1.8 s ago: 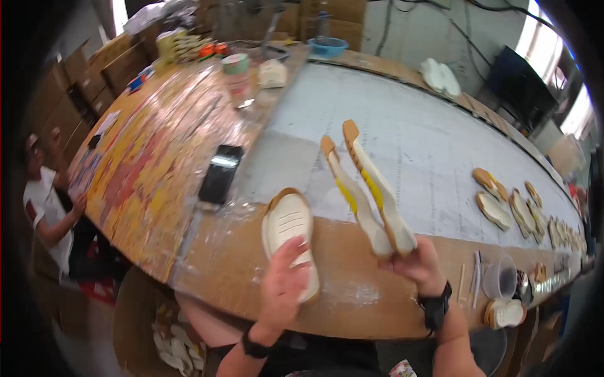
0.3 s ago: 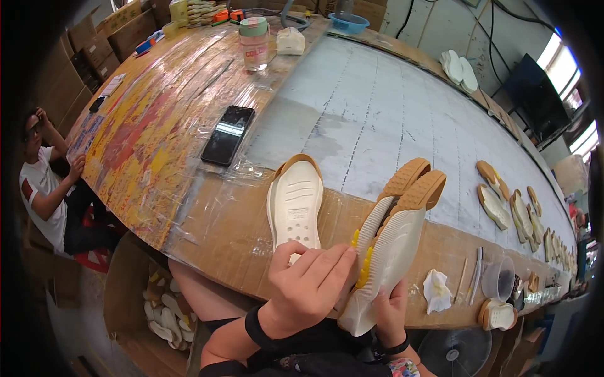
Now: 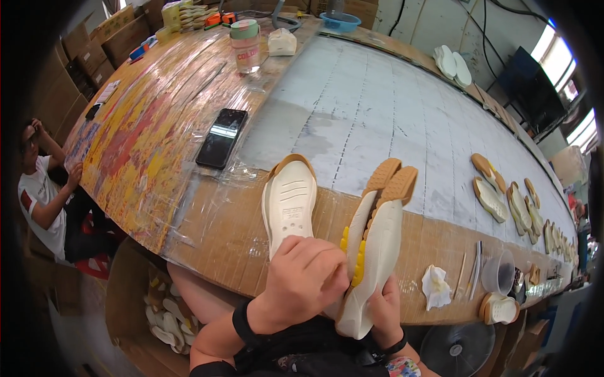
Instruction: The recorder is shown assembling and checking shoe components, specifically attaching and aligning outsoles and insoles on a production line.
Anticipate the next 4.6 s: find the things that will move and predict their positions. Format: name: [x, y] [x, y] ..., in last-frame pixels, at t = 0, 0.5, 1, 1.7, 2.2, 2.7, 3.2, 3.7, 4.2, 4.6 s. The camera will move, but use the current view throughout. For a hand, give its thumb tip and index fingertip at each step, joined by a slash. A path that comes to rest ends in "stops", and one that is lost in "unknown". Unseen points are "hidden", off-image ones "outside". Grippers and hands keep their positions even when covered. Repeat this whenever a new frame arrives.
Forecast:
pair of white and tan soles: [372, 247] [379, 247] [397, 242] [389, 244] [408, 240] [404, 242] [403, 241] [401, 239] [396, 244] [405, 242]
left hand: [337, 264]/[340, 259] [338, 245]/[340, 240] [358, 255]/[363, 244] [345, 235]/[349, 227] [378, 269]/[383, 260] [373, 274]/[380, 265] [372, 267]/[380, 258] [361, 279]/[368, 266] stops
right hand: [368, 282]/[372, 259] [382, 275]/[379, 254] [383, 283]/[397, 258] [385, 274]/[389, 254] [395, 275]/[403, 253] [391, 279]/[402, 255] [390, 274]/[399, 253] [385, 279]/[401, 252] [386, 279]/[398, 255] [388, 277]/[406, 253]

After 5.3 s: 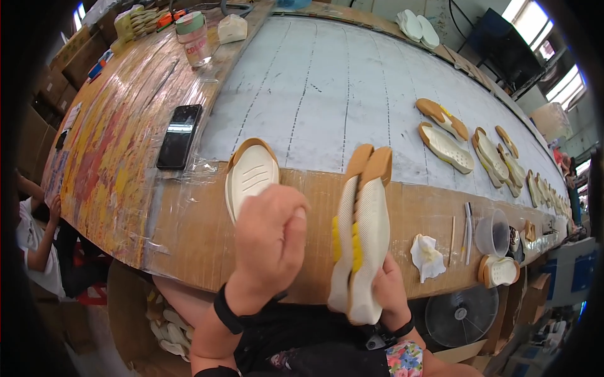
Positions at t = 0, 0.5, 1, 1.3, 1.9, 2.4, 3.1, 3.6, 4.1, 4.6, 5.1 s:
pair of white and tan soles: [361, 236] [380, 218] [336, 213] [310, 213] [228, 224] [196, 276] [132, 349] hidden hidden hidden hidden
pair of white and tan soles: [251, 187] [251, 187] [251, 187] [251, 187] [227, 228] [214, 253] [157, 374] hidden hidden hidden hidden
white and tan shoe sole: [446, 148] [446, 148] [446, 148] [446, 148] [446, 148] [446, 148] [446, 148] [446, 148] [386, 123] [291, 121] [283, 119]
white and tan shoe sole: [443, 118] [443, 118] [443, 118] [443, 118] [443, 118] [443, 118] [443, 118] [443, 118] [443, 118] [403, 93] [337, 77]
left hand: [300, 213]/[299, 210] [351, 255]/[346, 217] [306, 225]/[329, 212] [276, 248]/[281, 208] [209, 236]/[222, 223] [178, 290]/[185, 267] [159, 372]/[159, 357] [164, 295]/[161, 287] [277, 234]/[279, 221] [271, 185]/[261, 171] [277, 178]/[269, 165]
right hand: [365, 265]/[362, 244] [375, 252]/[378, 229] [337, 281]/[381, 211] [340, 281]/[356, 226] [256, 252]/[266, 212] [244, 305]/[232, 256] [241, 321]/[221, 294] [367, 166]/[361, 159] [409, 141]/[407, 145] [407, 126]/[404, 109] [357, 132]/[354, 114]

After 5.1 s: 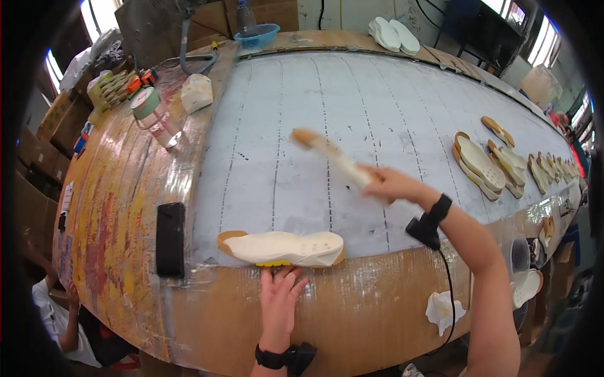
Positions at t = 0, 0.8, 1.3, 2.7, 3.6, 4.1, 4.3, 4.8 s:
white and tan shoe sole: [281, 249] [243, 263] [280, 339] [280, 337] [286, 338] [273, 350] [282, 349] [285, 347]
white and tan shoe sole: [338, 162] [277, 329] [246, 367] [316, 361] [300, 351] [287, 362] [290, 364] [293, 363]
left hand: [290, 273]/[280, 255] [268, 325]/[258, 297] [264, 348]/[279, 316] outside/[247, 351] [281, 364]/[269, 335] [280, 374]/[260, 339] outside/[252, 352] outside/[256, 347]
right hand: [370, 194]/[363, 168] [378, 327]/[344, 297] outside/[313, 342] [344, 357]/[328, 339] [322, 341]/[306, 324] [324, 358]/[307, 335] [325, 358]/[310, 335] [328, 357]/[312, 332]

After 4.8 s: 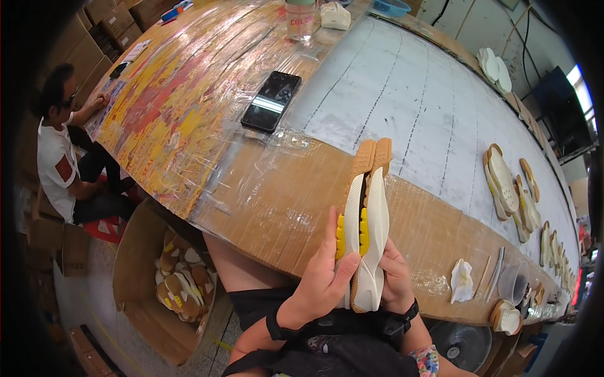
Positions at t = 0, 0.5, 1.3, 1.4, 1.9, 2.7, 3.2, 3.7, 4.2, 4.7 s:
white and tan shoe sole: [374, 226] [296, 222] hidden hidden hidden hidden hidden hidden hidden hidden
pair of white and tan soles: [501, 182] [501, 182] [501, 182] [501, 182] [501, 182] [501, 182] [501, 182] [475, 169] [449, 153] [368, 200]
left hand: [356, 257]/[330, 210] [298, 245]/[294, 222] [202, 246]/[193, 237] [240, 232]/[230, 219] [280, 224]/[280, 217] [277, 227]/[277, 223] [285, 233]/[286, 227] [285, 231]/[288, 228] [313, 235]/[316, 220] [368, 215]/[343, 183]
right hand: [377, 254]/[367, 228] [362, 254]/[348, 227] [355, 212]/[346, 206] [368, 200]/[360, 195] [362, 195]/[354, 188] [362, 196]/[354, 190] [472, 178]/[463, 174] [497, 190]/[496, 191] [458, 177]/[450, 172] [392, 249]/[376, 233]

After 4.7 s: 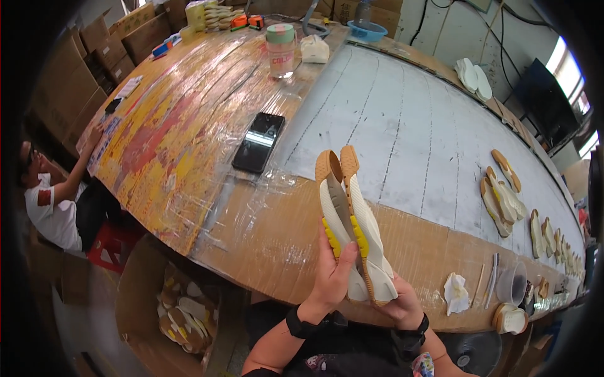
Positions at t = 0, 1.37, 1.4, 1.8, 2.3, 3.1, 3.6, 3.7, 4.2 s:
pair of white and tan soles: [353, 231] [390, 247] [390, 247] [397, 247] [399, 250] [385, 250] [374, 224] [367, 223] [347, 223]
left hand: [353, 246]/[329, 217] [360, 272]/[360, 259] [359, 271]/[359, 260] [358, 272]/[357, 267] [354, 273]/[356, 270] [336, 263]/[336, 259] [371, 252]/[340, 217] [360, 241]/[341, 216] [315, 250]/[319, 235]
right hand: [382, 274]/[366, 260] [378, 282]/[376, 263] [378, 283]/[378, 263] [380, 298]/[391, 267] [379, 302]/[393, 268] [382, 283]/[377, 265] [382, 281]/[395, 236] [373, 291]/[403, 232] [360, 295]/[382, 253]

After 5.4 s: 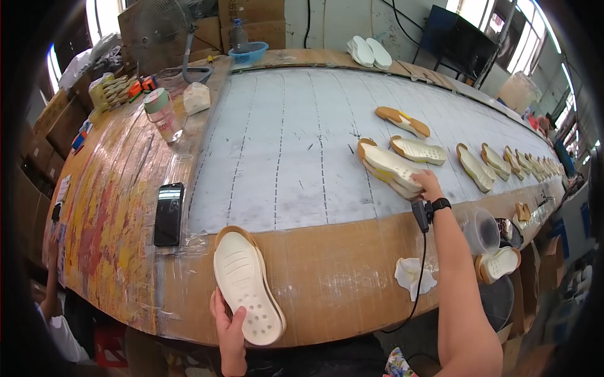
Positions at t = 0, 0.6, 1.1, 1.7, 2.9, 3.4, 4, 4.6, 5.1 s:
pair of white and tan soles: [246, 286] [208, 310] [208, 310] [208, 310] [262, 283] [252, 276] [272, 284] [285, 285] [279, 293]
pair of white and tan soles: [391, 170] [281, 258] [284, 274] [254, 277] [224, 286] [213, 279] [236, 290] [257, 290] [251, 308]
white and tan shoe sole: [419, 151] [419, 151] [419, 151] [419, 151] [399, 150] [384, 150] [384, 150] [379, 165] [308, 234]
white and tan shoe sole: [403, 122] [403, 122] [403, 122] [403, 122] [403, 122] [379, 100] [401, 101] [404, 139] [341, 242]
left hand: [244, 309]/[224, 286] [275, 285]/[250, 261] [308, 312]/[259, 275] [255, 293]/[245, 267] [225, 313]/[219, 298] [230, 323]/[224, 313] [239, 314]/[231, 302] [257, 305]/[235, 277] [325, 336]/[254, 290]
right hand: [417, 173]/[421, 169] [333, 283]/[314, 274] [326, 310]/[315, 294] [291, 345]/[309, 273] [425, 143]/[430, 148] [408, 137]/[419, 121] [412, 136]/[411, 143] [399, 157]/[394, 158] [375, 262]/[346, 257]

